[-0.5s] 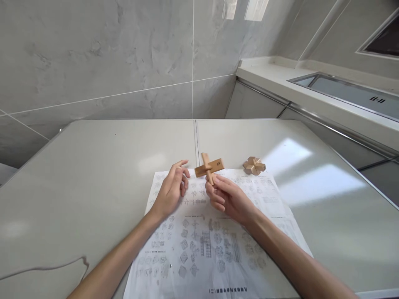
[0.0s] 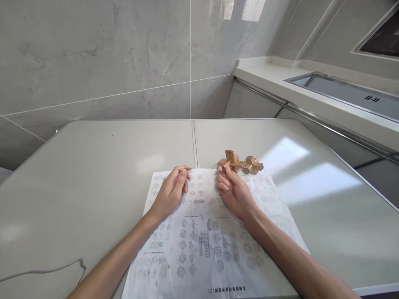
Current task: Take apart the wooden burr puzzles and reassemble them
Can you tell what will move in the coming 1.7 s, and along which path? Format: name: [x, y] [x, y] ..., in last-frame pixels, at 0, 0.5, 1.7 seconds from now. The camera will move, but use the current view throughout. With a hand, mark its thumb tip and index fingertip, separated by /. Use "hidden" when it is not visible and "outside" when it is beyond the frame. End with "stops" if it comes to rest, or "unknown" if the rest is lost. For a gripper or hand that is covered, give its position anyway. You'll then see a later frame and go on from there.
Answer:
left hand: [185, 171]/[193, 171] [186, 171]/[194, 172] [164, 197]/[165, 197]
right hand: [225, 165]/[227, 169] [230, 163]/[231, 167] [200, 189]/[195, 189]

